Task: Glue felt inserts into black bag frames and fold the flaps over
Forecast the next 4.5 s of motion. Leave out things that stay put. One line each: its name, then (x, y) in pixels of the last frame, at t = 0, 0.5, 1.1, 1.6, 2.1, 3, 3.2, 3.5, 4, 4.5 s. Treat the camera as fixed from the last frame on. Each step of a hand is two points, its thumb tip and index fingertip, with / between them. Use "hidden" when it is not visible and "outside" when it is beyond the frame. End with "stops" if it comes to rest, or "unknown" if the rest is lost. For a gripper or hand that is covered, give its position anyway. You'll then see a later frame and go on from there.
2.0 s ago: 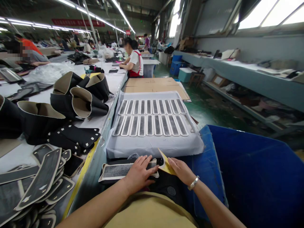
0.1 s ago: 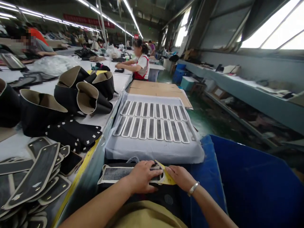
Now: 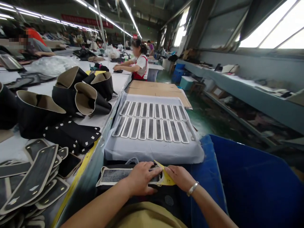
yellow plastic scraper tool: (168, 177) (170, 173) (167, 171) (168, 170) (168, 168) (168, 166) (167, 165) (167, 166) (168, 177) (173, 174)
left hand: (155, 193)/(162, 169) (157, 185)/(155, 164) (155, 185)/(154, 165) (155, 188)/(153, 169) (156, 186)/(155, 160) (158, 186)/(154, 155) (158, 186)/(154, 157) (158, 186)/(154, 158) (157, 191)/(155, 164) (159, 190)/(156, 164)
right hand: (165, 167)/(169, 176) (162, 160)/(163, 167) (159, 157)/(163, 165) (159, 157)/(162, 164) (159, 156)/(162, 162) (156, 156)/(159, 160) (155, 156)/(159, 161) (155, 156)/(159, 161) (157, 163)/(159, 168) (169, 160)/(167, 171)

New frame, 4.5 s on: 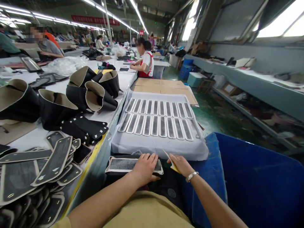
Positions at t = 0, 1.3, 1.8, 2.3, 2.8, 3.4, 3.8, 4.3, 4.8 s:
black bag with grey felt base panel: (134, 167) (130, 168) (128, 167) (129, 166) (130, 167) (133, 165) (133, 164) (132, 166) (135, 167)
yellow plastic scraper tool: (174, 165) (128, 153) (120, 151) (118, 151) (116, 151) (118, 150) (125, 152) (141, 146) (174, 156)
left hand: (159, 178)/(158, 156) (100, 154)/(114, 155) (95, 154)/(113, 153) (97, 154)/(112, 154) (98, 158)/(111, 156) (100, 160)/(111, 160) (108, 156)/(114, 153) (110, 153)/(116, 154) (124, 163)/(122, 148)
right hand: (170, 153)/(168, 163) (112, 150)/(120, 152) (105, 150)/(113, 152) (103, 152)/(111, 153) (101, 156)/(109, 156) (102, 156)/(111, 156) (109, 155)/(117, 156) (131, 138)/(136, 145) (169, 144)/(167, 154)

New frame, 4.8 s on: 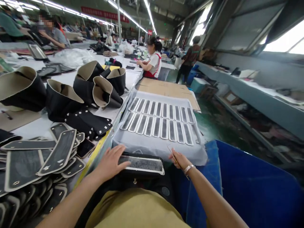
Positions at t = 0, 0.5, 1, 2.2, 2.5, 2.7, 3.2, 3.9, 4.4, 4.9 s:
black bag with grey felt base panel: (139, 167) (139, 167) (152, 169) (158, 148) (157, 152) (156, 148) (159, 159) (149, 155) stops
yellow plastic scraper tool: (177, 161) (185, 180) (189, 185) (187, 186) (189, 192) (189, 193) (192, 191) (180, 171) (179, 166) (178, 163)
left hand: (128, 162)/(126, 148) (144, 179)/(152, 157) (156, 181)/(164, 163) (161, 137)/(158, 126) (151, 144)/(163, 147) (153, 155)/(168, 157) (165, 176)/(174, 155) (159, 165)/(161, 144) (164, 168)/(164, 145) (180, 155)/(173, 154)
right hand: (172, 148)/(169, 158) (180, 164)/(176, 173) (186, 169)/(182, 177) (185, 172)/(179, 179) (187, 180)/(181, 187) (187, 179)/(181, 186) (191, 177)/(186, 184) (180, 156)/(174, 157) unknown

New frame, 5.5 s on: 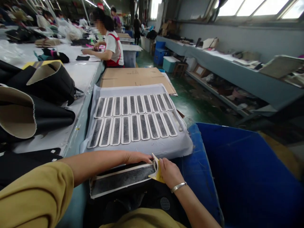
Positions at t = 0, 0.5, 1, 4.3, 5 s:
black bag with grey felt base panel: (123, 181) (120, 179) (120, 181) (125, 180) (130, 178)
yellow plastic scraper tool: (160, 173) (161, 173) (161, 173) (162, 157) (163, 158)
left hand: (152, 164)/(158, 164) (149, 148)/(158, 162) (150, 150)/(156, 164) (153, 149)/(153, 154) (149, 146)/(152, 149)
right hand: (161, 160)/(161, 167) (157, 159)/(159, 164) (158, 160)/(159, 165) (150, 152)/(153, 155) (151, 154)/(151, 155)

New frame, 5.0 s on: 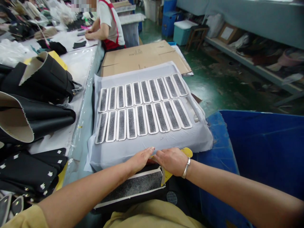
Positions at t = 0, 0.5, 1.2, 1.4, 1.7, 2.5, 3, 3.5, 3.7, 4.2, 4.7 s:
yellow plastic scraper tool: (171, 163) (170, 160) (172, 163) (171, 165) (171, 165) (170, 159) (173, 168) (173, 166) (175, 168) (176, 173) (184, 179)
left hand: (154, 148)/(158, 150) (153, 160)/(157, 167) (154, 163)/(160, 165) (154, 162)/(159, 166) (154, 169)/(158, 168) (154, 164)/(156, 167) (155, 162)/(163, 165) (155, 164)/(161, 165) (157, 166)/(163, 167) (157, 170)/(160, 169) (157, 165)/(161, 163)
right hand: (157, 158)/(158, 158) (153, 160)/(158, 158) (155, 161)/(160, 160) (154, 160)/(161, 160) (155, 159)/(160, 160) (152, 162)/(158, 159) (157, 161)/(159, 161) (155, 162)/(159, 161) (157, 165)/(160, 164) (158, 167)/(163, 168) (181, 164)/(172, 171)

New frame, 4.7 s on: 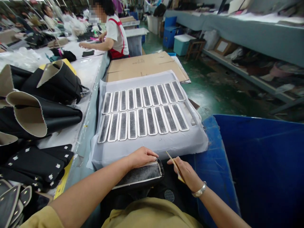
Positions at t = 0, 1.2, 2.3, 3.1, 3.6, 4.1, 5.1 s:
black bag with grey felt base panel: (132, 176) (133, 178) (130, 178) (127, 178) (126, 177) (128, 179) (115, 189)
yellow plastic scraper tool: (179, 171) (184, 152) (157, 143) (154, 143) (175, 149) (165, 154) (120, 162)
left hand: (155, 159)/(158, 158) (157, 164)/(164, 162) (155, 163)/(157, 163) (158, 185)/(151, 157) (157, 187)/(154, 160) (159, 188)/(154, 160) (77, 177)/(99, 171)
right hand: (176, 157)/(169, 165) (182, 143)/(181, 133) (157, 136)/(150, 134) (155, 137)/(142, 139) (176, 141)/(165, 143) (156, 149)/(153, 148) (104, 160)/(116, 159)

